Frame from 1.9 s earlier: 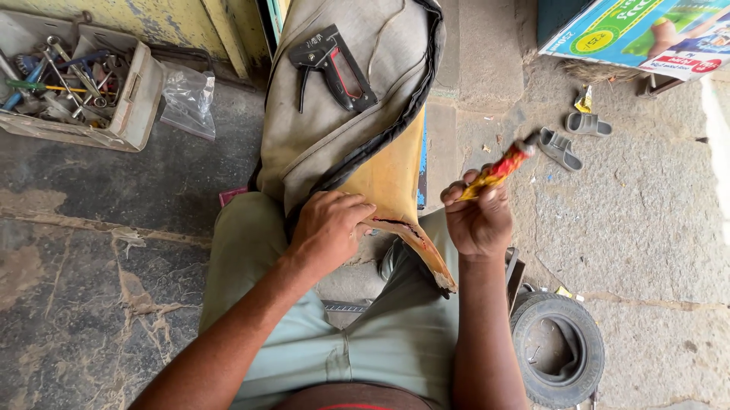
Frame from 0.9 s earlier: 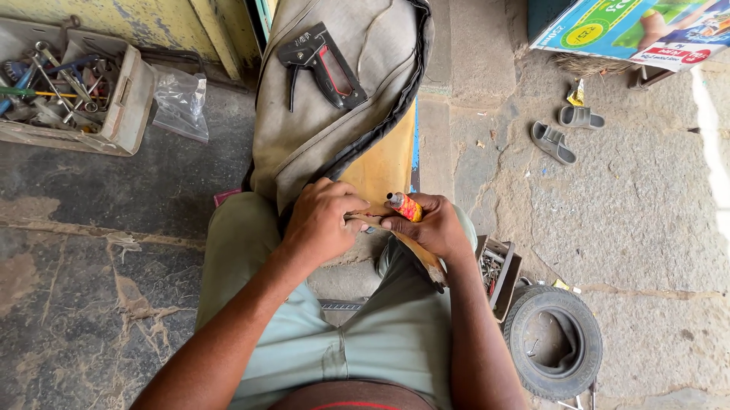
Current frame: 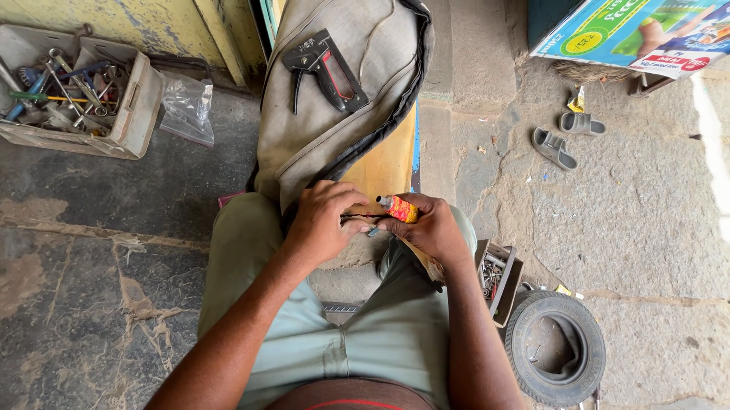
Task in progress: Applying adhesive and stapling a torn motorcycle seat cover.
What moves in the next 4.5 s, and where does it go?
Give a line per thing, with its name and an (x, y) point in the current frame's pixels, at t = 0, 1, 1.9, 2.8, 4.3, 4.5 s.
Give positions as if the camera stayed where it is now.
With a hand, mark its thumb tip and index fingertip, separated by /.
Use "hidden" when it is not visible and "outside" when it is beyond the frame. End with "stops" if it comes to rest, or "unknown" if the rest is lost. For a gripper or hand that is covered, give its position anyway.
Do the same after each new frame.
red and yellow adhesive tube: (400, 210) (401, 212) (398, 209) (355, 246) (474, 175) (487, 165)
foam motorcycle seat with grey cover: (344, 112) (338, 114) (346, 116) (338, 115) (345, 116) (373, 114)
left hand: (366, 229)/(364, 202) (329, 226)/(338, 200) (334, 224)/(339, 204) (327, 220)/(336, 200) (334, 220)/(341, 201) (348, 214)/(356, 194)
right hand: (381, 226)/(391, 206) (380, 230)/(390, 208) (383, 217)/(392, 204) (340, 248)/(341, 233) (489, 170)/(484, 170) (506, 164)/(496, 164)

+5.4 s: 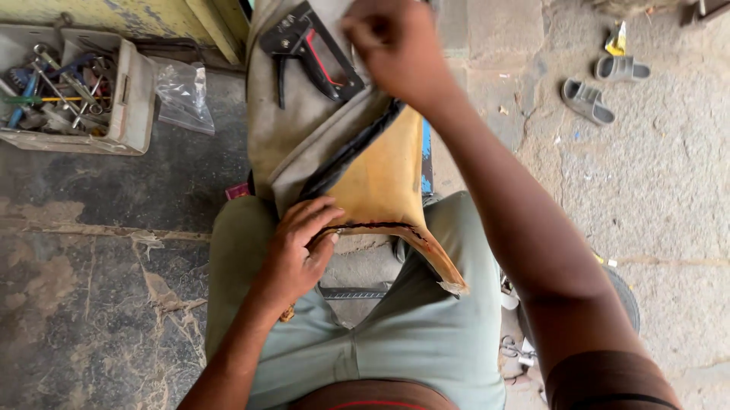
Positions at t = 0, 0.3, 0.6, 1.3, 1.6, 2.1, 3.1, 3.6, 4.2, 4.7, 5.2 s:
black staple gun: (310, 52) (316, 52) (335, 44) (410, 245) (396, 240) (398, 230) (419, 256) (380, 298) (381, 257) (382, 257) (382, 269)
foam motorcycle seat with grey cover: (342, 114) (331, 117) (319, 116) (307, 121) (306, 120) (298, 124) (304, 124) (306, 122) (314, 122) (319, 121) (321, 122)
left hand: (334, 234)/(338, 211) (329, 241)/(334, 216) (326, 236)/(331, 211) (325, 231)/(332, 209) (328, 231)/(334, 208) (330, 239)/(329, 201) (351, 238)/(350, 211) stops
right hand: (348, 22)/(351, 31) (267, 92)/(294, 21) (308, 47)/(322, 1) (407, 268)/(417, 240) (391, 267)/(405, 237) (388, 259)/(410, 227) (429, 273)/(433, 256) (359, 320)/(362, 303) (352, 262)/(365, 258) (354, 260)/(364, 252) (349, 284)/(359, 273)

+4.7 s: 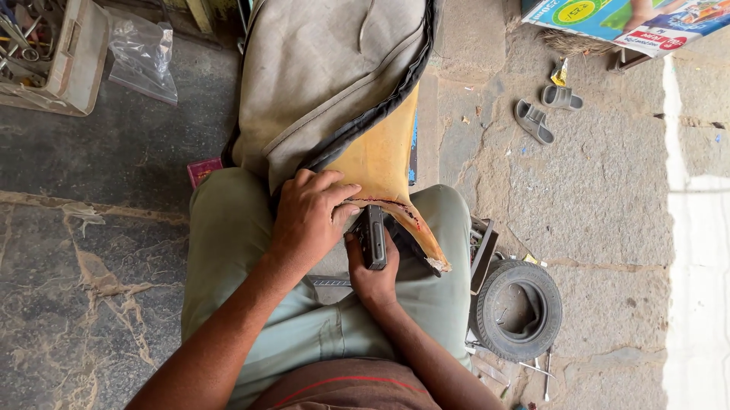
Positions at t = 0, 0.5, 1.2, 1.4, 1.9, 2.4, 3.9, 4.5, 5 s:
black staple gun: (372, 237) (374, 247) (372, 241) (371, 239) (369, 237) (374, 239) (373, 233) (343, 233) (344, 231)
left hand: (358, 210)/(356, 187) (358, 212)/(358, 187) (357, 211)/(357, 187) (357, 211)/(357, 187) (357, 210)/(357, 186) (357, 211)/(359, 185) (320, 211)/(306, 182) (318, 205)/(314, 200) (321, 202)/(312, 192)
right hand: (348, 238)/(357, 231) (345, 260)/(353, 250) (344, 251)/(358, 249) (345, 248)/(355, 243) (344, 239)/(352, 234) (348, 236)/(353, 231) (347, 248)/(360, 233) (320, 250)/(338, 243) (321, 244)/(334, 238)

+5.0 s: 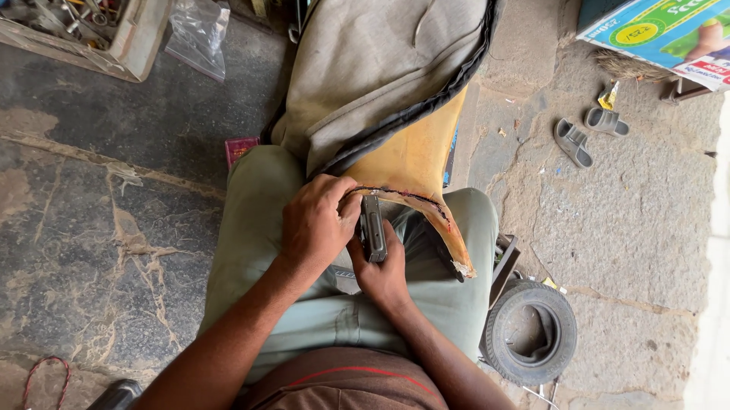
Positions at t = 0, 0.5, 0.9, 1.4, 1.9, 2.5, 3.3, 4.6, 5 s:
black staple gun: (373, 228) (369, 225) (370, 222) (405, 248) (393, 241) (362, 245) (358, 247) (351, 238) (355, 236)
foam motorcycle seat with grey cover: (383, 89) (382, 85) (380, 83) (378, 85) (383, 92) (377, 96) (373, 97) (370, 101) (374, 96)
left hand: (357, 195)/(351, 184) (355, 194)/(350, 182) (354, 192)/(351, 180) (361, 199)/(346, 168) (316, 206)/(317, 195) (319, 240)/(307, 200) (318, 234)/(312, 213) (315, 229)/(312, 217) (320, 238)/(312, 215)
right hand: (350, 237)/(362, 233) (351, 232)/(361, 227) (352, 221)/(360, 223) (379, 264)/(392, 241) (380, 261)/(382, 237) (351, 271)/(353, 249) (356, 275)/(349, 246) (341, 247)/(357, 240) (348, 253)/(354, 239)

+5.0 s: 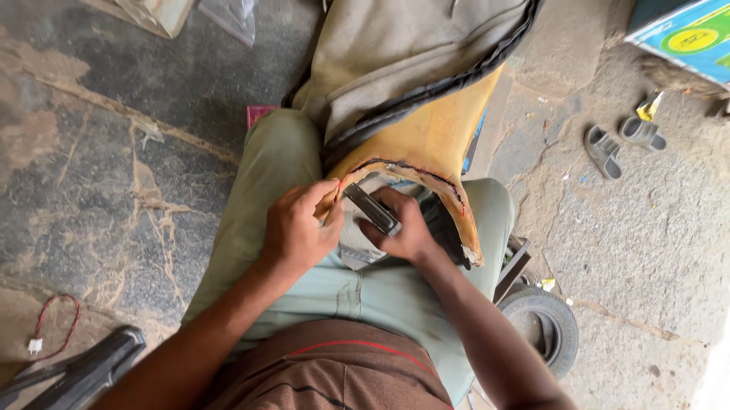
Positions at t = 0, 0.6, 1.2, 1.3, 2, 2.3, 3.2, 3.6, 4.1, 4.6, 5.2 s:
black staple gun: (372, 210) (396, 235) (392, 234) (387, 242) (345, 244) (346, 242) (343, 238) (346, 243) (376, 244) (398, 228) (433, 251)
foam motorcycle seat with grey cover: (408, 66) (400, 72) (406, 70) (405, 69) (405, 72) (407, 73) (408, 69) (414, 70) (414, 70) (416, 70) (432, 73)
left hand: (338, 204)/(333, 180) (321, 236)/(312, 195) (318, 231)/(314, 201) (311, 239)/(308, 201) (308, 232)/(313, 212) (309, 231)/(313, 212) (364, 163)/(364, 136) (366, 160)/(363, 127) (324, 138)/(337, 126) (325, 221)/(312, 222) (346, 223)/(331, 193)
right hand: (363, 225)/(371, 212) (385, 258)/(389, 230) (381, 260)/(384, 235) (374, 263)/(375, 234) (344, 263)/(347, 238) (347, 261)/(347, 239) (344, 255)/(351, 234) (344, 260)/(355, 238) (369, 261)/(367, 235) (381, 254)/(381, 227) (403, 281)/(409, 237)

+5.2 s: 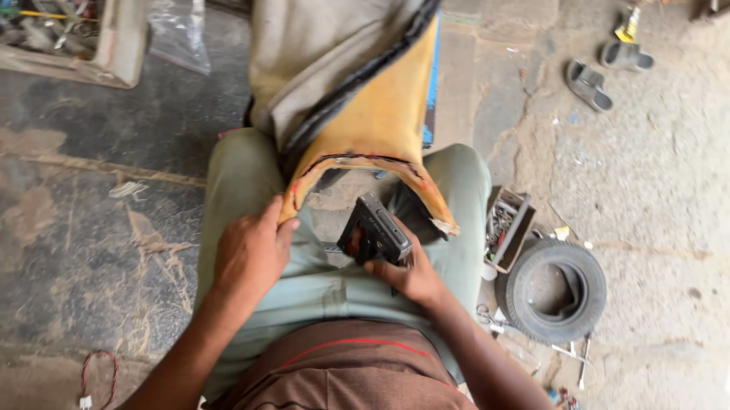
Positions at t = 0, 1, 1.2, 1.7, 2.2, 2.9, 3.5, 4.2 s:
black staple gun: (375, 232) (554, 271) (535, 246) (530, 253) (465, 305) stops
foam motorcycle seat with grey cover: (348, 57) (367, 66) (367, 66) (359, 65) (357, 65) (356, 64) (353, 45) (353, 34)
left hand: (300, 224)/(281, 199) (389, 260)/(382, 263) (365, 230)/(369, 225) (443, 216)/(453, 222) (453, 223)/(450, 224) (411, 214)/(410, 196) (425, 167)/(430, 165) (420, 189)/(426, 175)
right hand: (368, 268)/(367, 224) (524, 279)/(540, 256) (497, 255)/(518, 237) (496, 268)/(515, 252) (468, 277)/(474, 262) (445, 227)/(450, 209) (452, 201)/(460, 181) (445, 208)/(447, 196)

